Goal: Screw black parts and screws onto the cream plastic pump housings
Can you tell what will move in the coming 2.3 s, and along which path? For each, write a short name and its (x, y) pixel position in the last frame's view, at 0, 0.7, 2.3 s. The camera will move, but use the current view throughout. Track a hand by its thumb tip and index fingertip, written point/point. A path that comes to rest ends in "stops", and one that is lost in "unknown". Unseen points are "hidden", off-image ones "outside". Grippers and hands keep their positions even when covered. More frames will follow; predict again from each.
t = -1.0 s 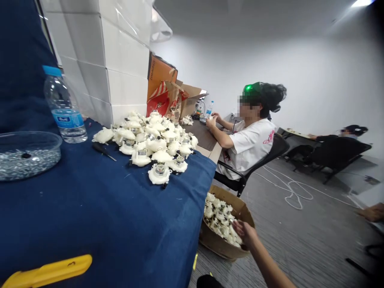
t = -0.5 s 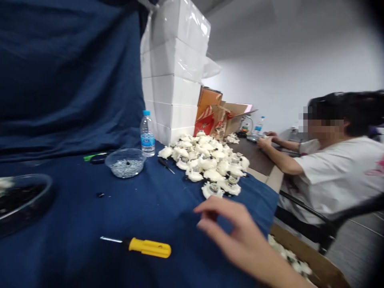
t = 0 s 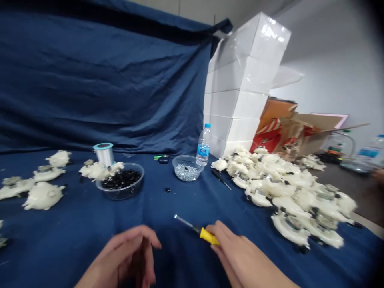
yellow-handled screwdriver: (205, 234) (201, 191) (208, 186)
left hand: (144, 233)/(156, 252) (133, 176)/(131, 175) (193, 174)/(191, 172)
right hand: (214, 246)/(205, 244) (199, 194)/(197, 190) (205, 184)/(203, 185)

